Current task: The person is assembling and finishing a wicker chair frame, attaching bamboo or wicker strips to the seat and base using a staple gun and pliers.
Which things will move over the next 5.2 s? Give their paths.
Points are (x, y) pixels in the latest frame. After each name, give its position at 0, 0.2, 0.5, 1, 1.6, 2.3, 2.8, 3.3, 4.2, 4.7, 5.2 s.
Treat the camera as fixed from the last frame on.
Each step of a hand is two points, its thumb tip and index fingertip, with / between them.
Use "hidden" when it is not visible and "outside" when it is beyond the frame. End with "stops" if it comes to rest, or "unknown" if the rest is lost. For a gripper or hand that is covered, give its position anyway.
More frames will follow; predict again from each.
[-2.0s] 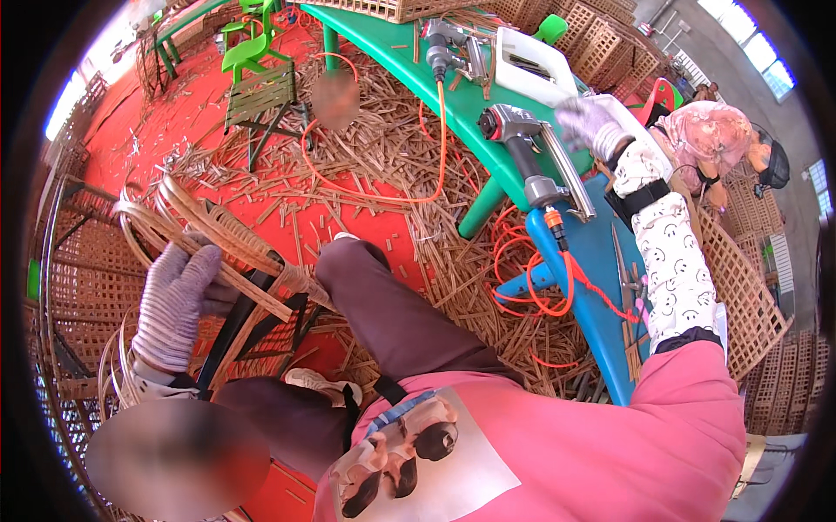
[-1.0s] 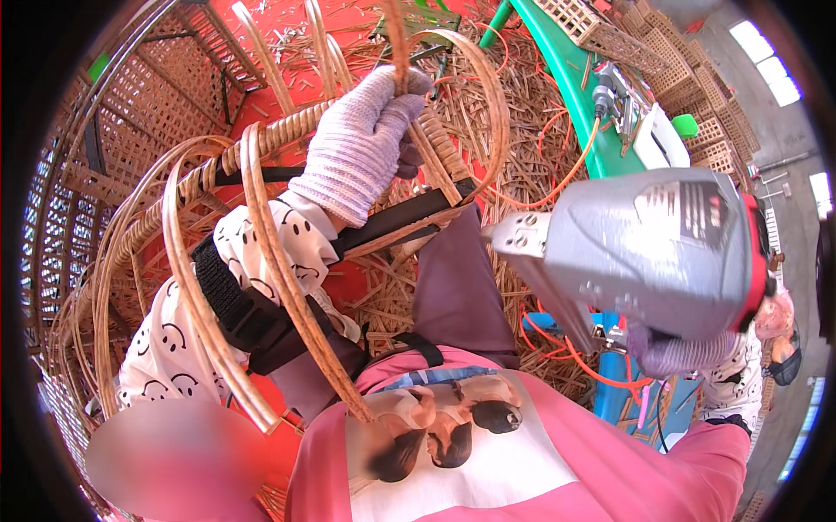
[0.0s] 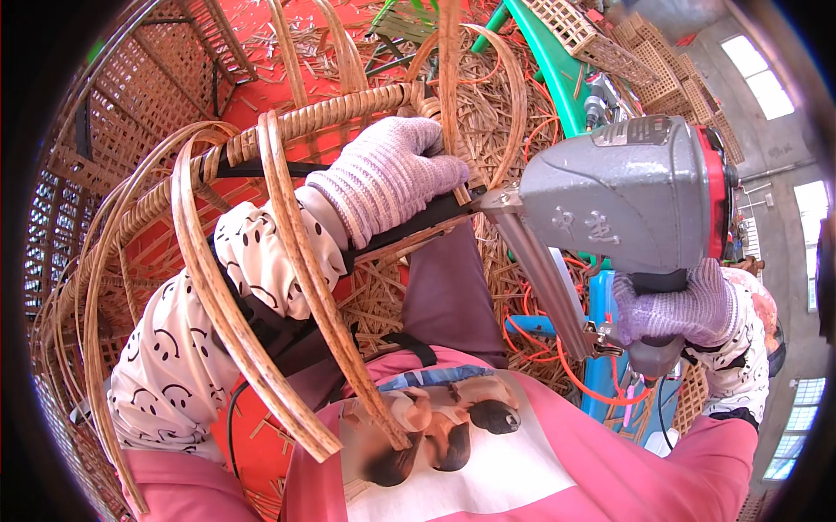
wicker chair frame: (281, 176) (272, 180) (285, 181) (286, 172) (287, 175) (273, 171) (304, 171) (302, 183) (299, 169) (295, 174) (302, 177)
grey pneumatic staple gun with red cap: (627, 228) (618, 220) (613, 220) (629, 208) (651, 265) stops
long wicker strip: (449, 104) (435, 104) (439, 107) (436, 105) (393, 75) (454, 245) (549, 269) (451, 155) (432, 222) (431, 230) (443, 236)
left hand: (459, 174)/(447, 172) (456, 175)/(445, 173) (466, 180)/(448, 181) (474, 181)/(447, 181) (424, 242)/(414, 209) (404, 236)/(397, 211) (439, 231)/(394, 202) (437, 236)/(429, 197) (431, 242)/(425, 223) (439, 202)/(427, 208) (457, 206)/(447, 212)
right hand: (624, 320)/(618, 290) (618, 314)/(616, 277) (619, 310)/(614, 269) (627, 287)/(608, 244) (637, 289)/(653, 276) (456, 287)/(456, 275) (654, 300)/(578, 335) (552, 84)/(480, 105) (450, 264)/(441, 242) (436, 258)/(431, 247) (442, 265)/(438, 256)

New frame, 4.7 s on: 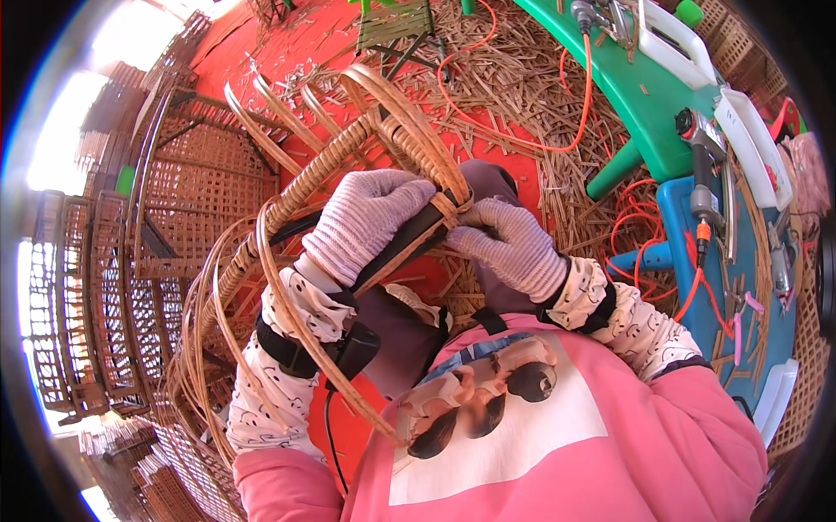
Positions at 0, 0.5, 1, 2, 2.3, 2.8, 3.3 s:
wicker chair frame: (298, 224) (296, 228) (305, 221) (321, 220) (314, 227) (315, 223) (273, 186)
long wicker strip: (447, 211) (455, 214) (457, 270) (421, 158) (401, 156) (434, 208) (376, 152)
left hand: (426, 190)/(429, 196) (438, 188)/(440, 194) (438, 234)/(428, 195) (459, 222)/(435, 176) (454, 223)/(429, 202) (443, 233)/(430, 195) (390, 169)/(389, 147)
right hand: (453, 236)/(453, 226) (460, 241)/(462, 232) (481, 312)/(503, 328) (270, 106)/(305, 141) (500, 160)/(486, 189) (465, 255)/(454, 233) (415, 179)/(401, 156)

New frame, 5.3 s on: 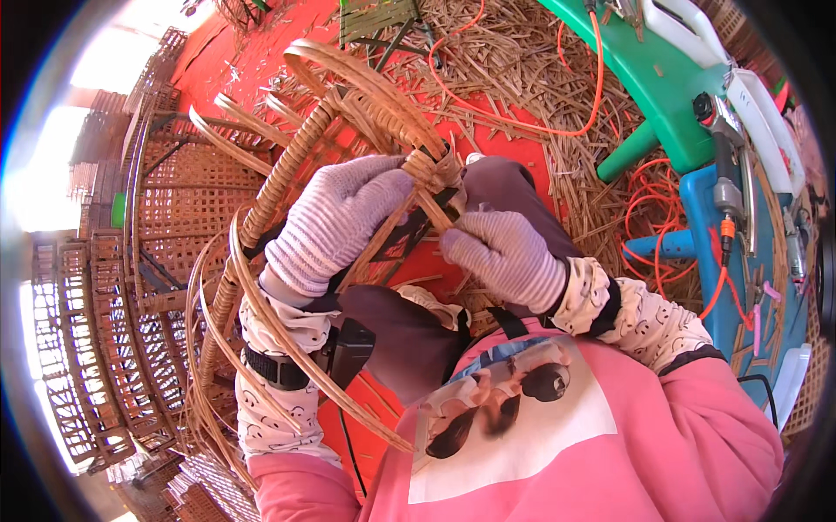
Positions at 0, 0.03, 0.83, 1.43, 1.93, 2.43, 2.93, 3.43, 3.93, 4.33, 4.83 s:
wicker chair frame: (277, 235) (273, 239) (295, 231) (305, 242) (309, 250) (309, 250) (317, 246) (309, 243) (342, 213) (331, 222) (304, 250)
grey pneumatic staple gun with red cap: (722, 150) (722, 150) (722, 150) (718, 139) (762, 154) (528, 330) (336, 381) (538, 423) (721, 115) (686, 79) (686, 79)
pink-handled cutting pliers: (755, 320) (755, 320) hidden hidden hidden hidden hidden hidden hidden (770, 292) (764, 282)
long wicker strip: (435, 211) (432, 213) (334, 109) (366, 136) (370, 119) (372, 98) (380, 90) (346, 111) (518, 324) (494, 285) (422, 231)
left hand: (404, 173)/(412, 179) (404, 174)/(410, 176) (419, 193)/(430, 192) (417, 206)/(431, 214) (444, 194)/(452, 208) (441, 204)/(438, 216) (450, 195)/(448, 208) (439, 208)/(447, 197) (422, 278)/(433, 197) (401, 260)/(413, 176) (358, 242)/(364, 186)
right hand: (445, 243)/(451, 249) (445, 242)/(452, 253) (726, 54)/(704, 53) (707, 147)/(730, 119) (768, 177)/(757, 156) (651, 359)/(640, 257) (617, 350)/(590, 264) (694, 317)/(686, 242) (690, 110)/(703, 98) (756, 275)/(769, 248) (760, 301)/(766, 276)

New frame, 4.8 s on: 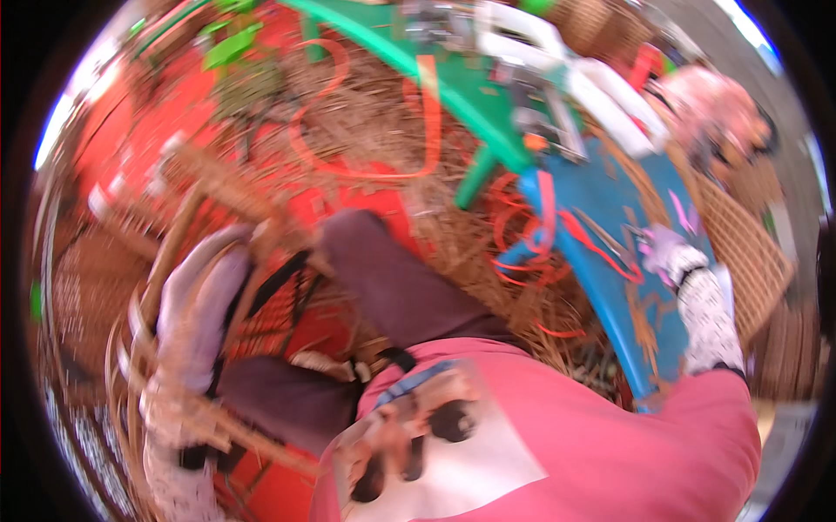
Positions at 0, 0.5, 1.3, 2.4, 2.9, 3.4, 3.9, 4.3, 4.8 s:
pink-handled cutting pliers: (649, 241) (354, 129) (338, 191) (613, 155) (629, 202) stops
long wicker strip: (288, 269) (208, 218) (338, 286) (76, 214) (190, 165) (286, 253) (289, 224) (291, 240) (259, 243)
left hand: (235, 282)/(237, 236) (244, 237)/(260, 232) (283, 262)/(294, 234) (176, 205)/(173, 204) (195, 205)/(197, 189) (223, 222)/(228, 197) (241, 226)/(233, 225) (295, 256)/(298, 255) (306, 322)/(303, 302)
right hand: (653, 260)/(652, 237) (405, 119)/(376, 101) (379, 188)/(377, 171) (604, 161)/(617, 145) (437, 211)/(429, 214) (304, 296)/(314, 305) (354, 286)/(345, 275) (350, 311)/(335, 300) (321, 297)/(297, 268)

